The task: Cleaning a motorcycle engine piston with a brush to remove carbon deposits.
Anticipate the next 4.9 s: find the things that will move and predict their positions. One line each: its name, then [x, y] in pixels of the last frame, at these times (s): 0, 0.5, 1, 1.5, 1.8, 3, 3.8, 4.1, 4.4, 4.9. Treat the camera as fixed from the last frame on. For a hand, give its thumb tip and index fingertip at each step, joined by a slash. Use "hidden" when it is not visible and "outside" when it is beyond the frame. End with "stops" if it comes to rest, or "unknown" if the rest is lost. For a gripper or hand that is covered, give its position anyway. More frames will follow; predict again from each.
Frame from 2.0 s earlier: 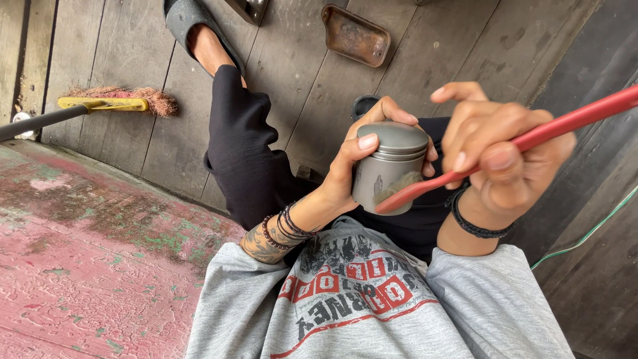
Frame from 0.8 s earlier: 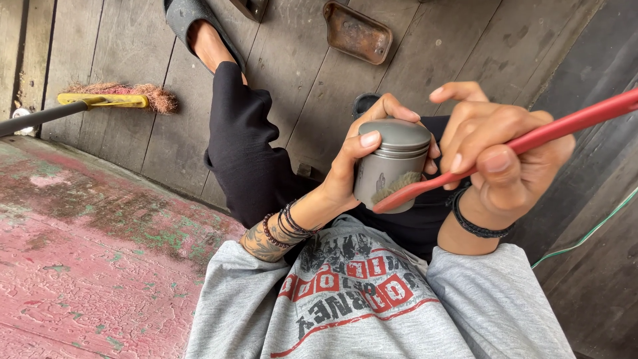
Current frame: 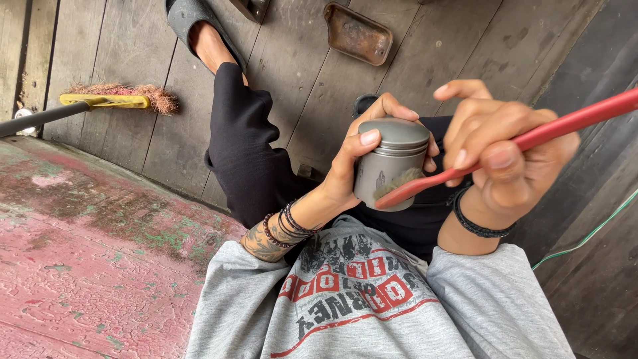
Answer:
red-handled wire brush: [515, 146] [533, 137] [533, 136] [516, 144] [533, 137] [532, 137] [512, 147] [522, 143] [532, 139] [525, 143]
right hand: [491, 149]/[470, 159] [521, 137]/[492, 148] [523, 136]/[496, 145] [497, 149]/[471, 157] [521, 137]/[496, 146] [519, 137]/[496, 146] [488, 151]/[467, 163] [504, 148]/[480, 157] [519, 140]/[493, 151] [508, 149]/[482, 157]

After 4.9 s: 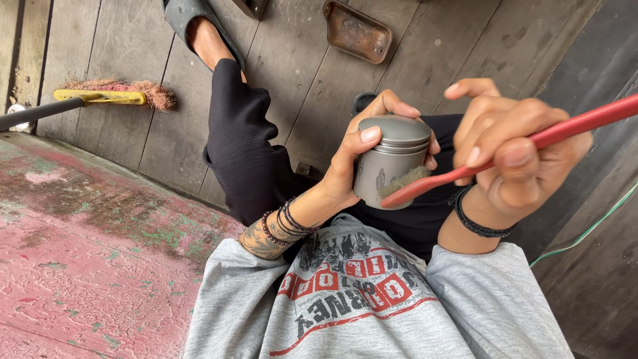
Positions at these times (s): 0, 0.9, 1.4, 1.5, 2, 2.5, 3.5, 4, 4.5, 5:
red-handled wire brush: [526, 143] [507, 149] [526, 142] [541, 137] [531, 139] [513, 147] [527, 141] [544, 137] [540, 135] [521, 142]
right hand: [509, 149]/[483, 157] [480, 156]/[461, 165] [507, 147]/[483, 156] [531, 140]/[501, 150] [515, 140]/[492, 149] [495, 151]/[470, 159] [513, 143]/[485, 153] [536, 134]/[506, 146] [531, 136]/[500, 147] [506, 144]/[482, 152]

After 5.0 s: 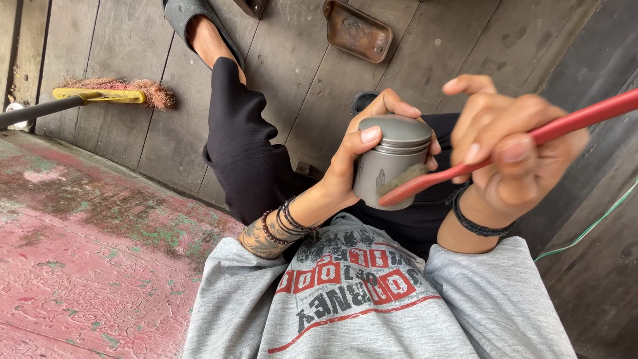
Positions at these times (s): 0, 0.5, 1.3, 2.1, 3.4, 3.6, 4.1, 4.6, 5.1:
gray metal engine piston: [391, 161] [393, 161] [393, 161] [390, 162] [405, 177] [409, 179] [401, 178] [395, 168] [403, 172]
red-handled wire brush: [523, 141] [509, 147] [504, 147] [483, 237] [493, 178] [496, 189] [500, 174] [492, 187] [486, 203]
left hand: [376, 133]/[411, 120] [376, 133]/[411, 121] [374, 132]/[410, 121] [372, 128]/[408, 118] [376, 133]/[424, 135] [387, 144]/[415, 135] [381, 138]/[423, 136] [376, 122]/[418, 124] [393, 134]/[428, 138]
right hand: [508, 143]/[484, 150] [489, 155]/[464, 162] [482, 153]/[458, 160] [488, 226]/[471, 248] [455, 184]/[458, 171] [464, 185]/[457, 176] [448, 180]/[437, 173] [434, 196]/[439, 182] [424, 220]/[429, 198]

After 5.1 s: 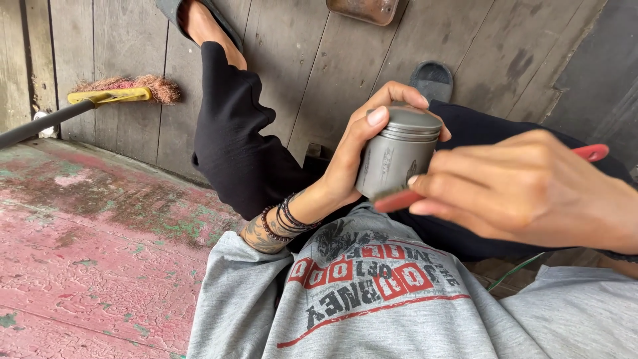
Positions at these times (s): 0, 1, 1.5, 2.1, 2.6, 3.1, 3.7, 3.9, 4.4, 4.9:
gray metal engine piston: [398, 153] [392, 150] [394, 152] [392, 150] [390, 149] [391, 148] [392, 147] [390, 145] [394, 135] [392, 133]
red-handled wire brush: [490, 177] [496, 140] [496, 149] [503, 138] [506, 126] [509, 134] [513, 145] [498, 184] [496, 177] [502, 171]
left hand: [382, 113]/[422, 112] [375, 107]/[416, 107] [376, 111]/[417, 110] [371, 107]/[417, 105] [367, 106]/[414, 104] [365, 105]/[412, 103] [372, 110]/[415, 102] [371, 104]/[411, 99] [392, 113]/[402, 58] [355, 88]/[411, 62]
right hand: [425, 201]/[427, 177] [437, 167]/[440, 152] [438, 169]/[439, 152] [441, 146]/[447, 131] [442, 139]/[448, 122] [442, 131]/[443, 123] [449, 159]/[449, 147] [436, 199]/[430, 193] [433, 191]/[429, 182] [443, 189]/[431, 182]

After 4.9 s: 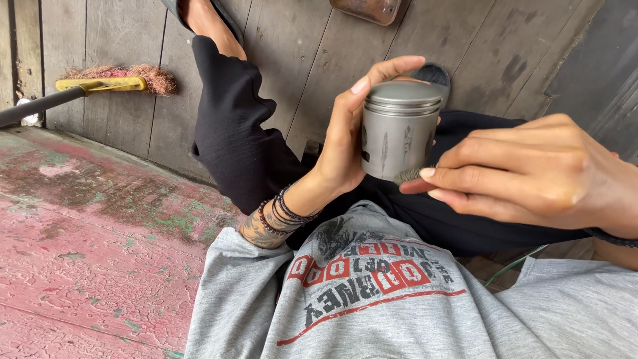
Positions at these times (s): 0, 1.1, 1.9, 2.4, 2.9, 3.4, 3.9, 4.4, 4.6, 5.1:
gray metal engine piston: [399, 131] [409, 142] [418, 138] [409, 141] [405, 136] [415, 115] [408, 111] [407, 120] [406, 122] [380, 116]
red-handled wire brush: [508, 172] [520, 159] [519, 166] [527, 146] [529, 121] [529, 85] [519, 139] [524, 138] [524, 138] [518, 130]
left hand: [363, 84]/[420, 61] [414, 121]/[441, 95] [409, 107]/[432, 84] [400, 106]/[438, 95] [387, 93]/[430, 88] [394, 94]/[414, 54] [396, 90]/[407, 53] [415, 118]/[415, 64] [412, 116]/[416, 68] [346, 83]/[402, 57]
right hand: [448, 188]/[437, 180] [457, 167]/[456, 160] [455, 178]/[458, 178] [462, 156]/[464, 143] [457, 135]/[461, 119] [466, 113]/[458, 106] [442, 156]/[433, 148] [450, 153]/[438, 143] [448, 148]/[440, 139] [447, 159]/[443, 149]

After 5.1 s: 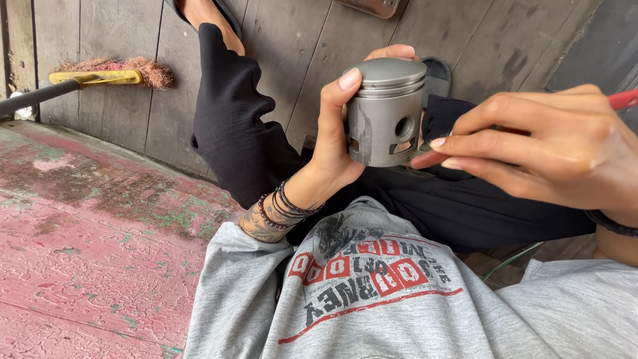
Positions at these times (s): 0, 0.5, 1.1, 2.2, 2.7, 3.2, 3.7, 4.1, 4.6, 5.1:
gray metal engine piston: [386, 112] [389, 121] [406, 125] [408, 133] [398, 123] [402, 129] [421, 110] [411, 118] stops
red-handled wire brush: [528, 128] [501, 132] [498, 143] [525, 135] [540, 78] [538, 92] [521, 116] [516, 125] [534, 102] [509, 122]
left hand: [351, 77]/[410, 51] [354, 90]/[414, 60] [383, 97]/[432, 71] [376, 85]/[452, 82] [359, 79]/[433, 68] [373, 87]/[441, 75] [394, 71]/[431, 38] [397, 87]/[433, 52] [373, 74]/[433, 56] [375, 70]/[426, 57]
right hand: [453, 156]/[449, 147] [449, 162]/[444, 157] [447, 169]/[433, 165] [459, 142]/[470, 137] [478, 100]/[504, 95] [467, 111]/[517, 107] [458, 136]/[509, 125] [452, 158]/[497, 140] [470, 125]/[523, 115] [447, 148]/[489, 136]

